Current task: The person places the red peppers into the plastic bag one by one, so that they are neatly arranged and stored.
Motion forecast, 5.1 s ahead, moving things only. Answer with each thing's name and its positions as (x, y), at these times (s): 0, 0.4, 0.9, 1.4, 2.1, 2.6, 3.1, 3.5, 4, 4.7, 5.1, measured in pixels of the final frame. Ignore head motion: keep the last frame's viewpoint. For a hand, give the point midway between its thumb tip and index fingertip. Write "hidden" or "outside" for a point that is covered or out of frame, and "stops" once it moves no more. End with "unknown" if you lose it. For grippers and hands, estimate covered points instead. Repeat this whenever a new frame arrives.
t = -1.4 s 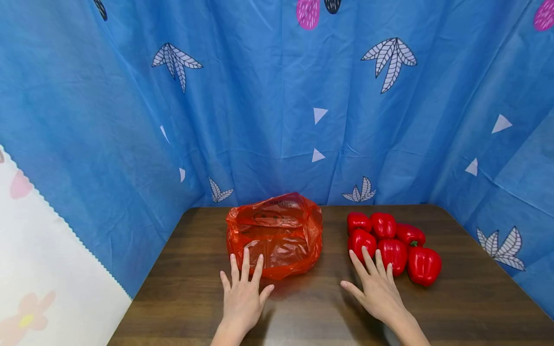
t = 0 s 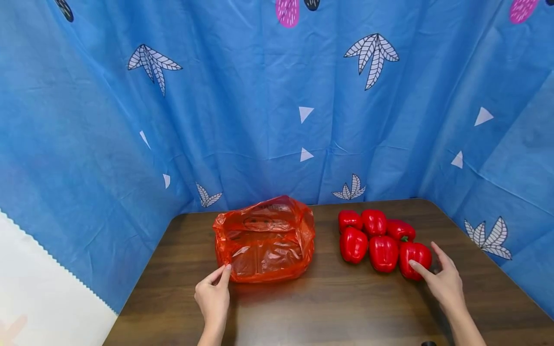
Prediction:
red bell pepper: (415, 259) (415, 260) (416, 260) (416, 248) (322, 213) (262, 222) (242, 234) (239, 238) (239, 239) stops
right hand: (426, 252) (420, 258) (423, 258) (422, 245) (329, 211) (263, 222) (242, 236) (239, 240) (242, 241) (289, 238) (367, 225)

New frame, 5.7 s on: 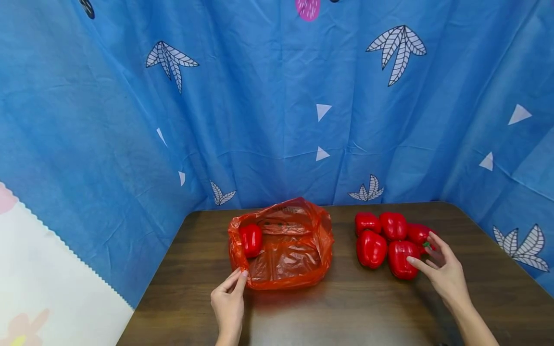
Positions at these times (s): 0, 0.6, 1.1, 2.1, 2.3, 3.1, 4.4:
red bell pepper: (404, 259) (404, 259) (404, 259) (406, 259) (406, 258) (398, 228) (276, 216)
right hand: (423, 245) (413, 256) (411, 259) (414, 258) (415, 257) (407, 226) (278, 216)

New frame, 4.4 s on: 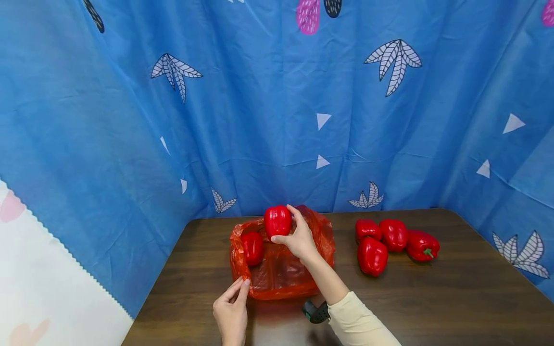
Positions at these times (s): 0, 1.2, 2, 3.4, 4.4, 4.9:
red bell pepper: (278, 222) (275, 242) stops
right hand: (280, 222) (277, 243) (288, 245) (387, 247) (379, 258) (380, 257)

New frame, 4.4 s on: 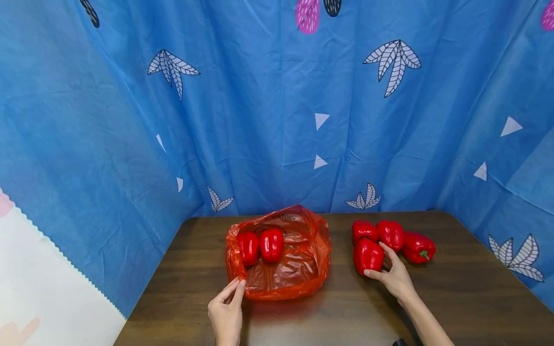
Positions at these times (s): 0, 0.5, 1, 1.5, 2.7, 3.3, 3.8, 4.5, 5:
red bell pepper: (368, 257) (369, 257) (368, 242) (311, 230) (258, 274) stops
right hand: (375, 259) (376, 258) (375, 242) (317, 231) (258, 276) (260, 273) (272, 252) (410, 207) (436, 226)

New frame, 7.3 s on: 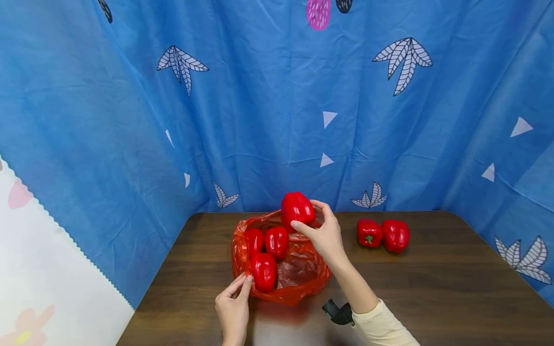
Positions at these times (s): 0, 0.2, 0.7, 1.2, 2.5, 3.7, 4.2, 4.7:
red bell pepper: (297, 210) (295, 219) (301, 230) (300, 238) stops
right hand: (303, 212) (298, 221) (302, 233) (302, 240) (386, 217) (404, 235) (404, 235) (409, 236)

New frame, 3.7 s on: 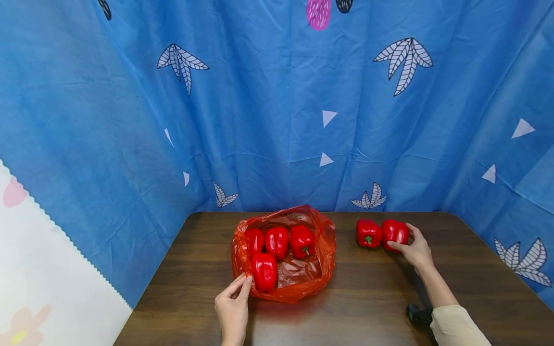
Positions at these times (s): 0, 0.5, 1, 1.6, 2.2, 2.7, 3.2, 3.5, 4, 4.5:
red bell pepper: (395, 235) (395, 235) (397, 235) (382, 221) (317, 226) (291, 247) (289, 262) (287, 268) stops
right hand: (403, 236) (404, 236) (408, 236) (392, 221) (323, 228) (293, 250) (289, 264) (287, 269) (286, 272) (289, 259)

